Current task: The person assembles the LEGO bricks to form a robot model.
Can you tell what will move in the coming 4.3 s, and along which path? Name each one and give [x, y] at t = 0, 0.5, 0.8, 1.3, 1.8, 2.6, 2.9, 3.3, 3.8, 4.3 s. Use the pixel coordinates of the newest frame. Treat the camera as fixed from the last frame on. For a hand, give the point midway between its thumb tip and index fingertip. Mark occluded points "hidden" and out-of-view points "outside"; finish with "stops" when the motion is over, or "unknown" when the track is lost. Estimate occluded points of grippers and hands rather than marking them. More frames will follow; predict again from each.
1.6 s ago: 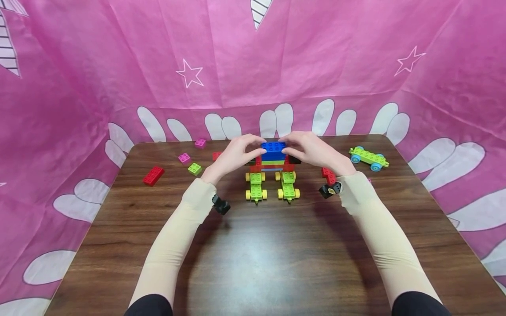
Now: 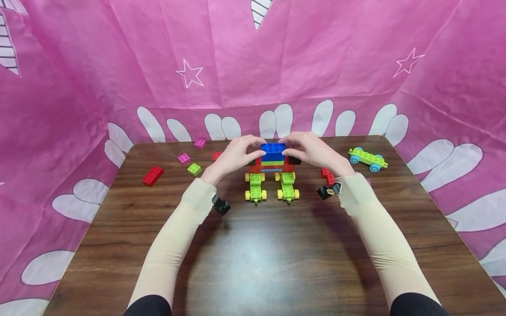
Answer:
left hand: [271, 148] [271, 149] [271, 148] [271, 148] [272, 148] [271, 149] [265, 147] [242, 141] [218, 147] [221, 153]

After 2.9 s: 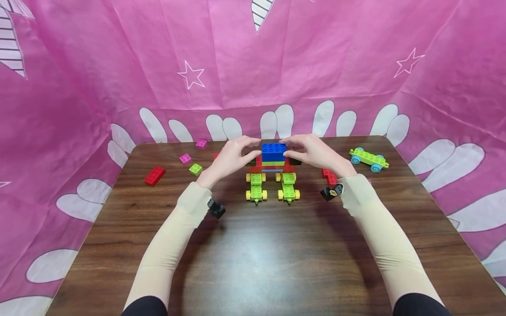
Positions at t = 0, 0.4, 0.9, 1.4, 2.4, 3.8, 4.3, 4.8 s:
red 2x4 brick: [217, 155] [217, 155] [217, 155] [217, 155] [226, 156] [246, 140] [259, 136] [270, 137]
left hand: [266, 147] [243, 142] [219, 147] [222, 153] [223, 159] [232, 143] [243, 140] [253, 142]

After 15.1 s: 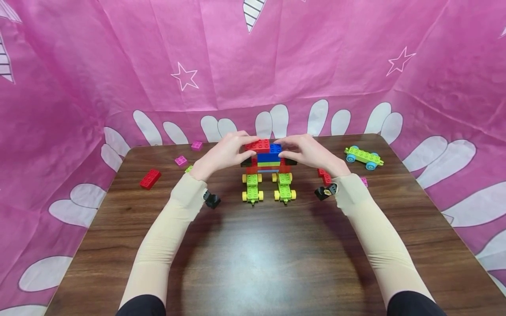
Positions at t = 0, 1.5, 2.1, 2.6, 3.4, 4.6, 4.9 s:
red 2x4 brick: [323, 171] [323, 171] [323, 171] [331, 167] [333, 167] [302, 143] [289, 144]
left hand: [264, 147] [255, 146] stops
right hand: [281, 150] [316, 162] [336, 169] [341, 168] [343, 168] [310, 145] [296, 144]

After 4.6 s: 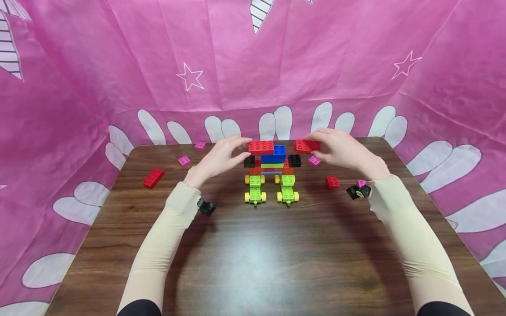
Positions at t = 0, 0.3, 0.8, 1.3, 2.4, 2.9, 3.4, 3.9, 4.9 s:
red 2x4 brick: [308, 146] [295, 146] [287, 146] stops
right hand: [314, 147] [301, 146] [291, 147] stops

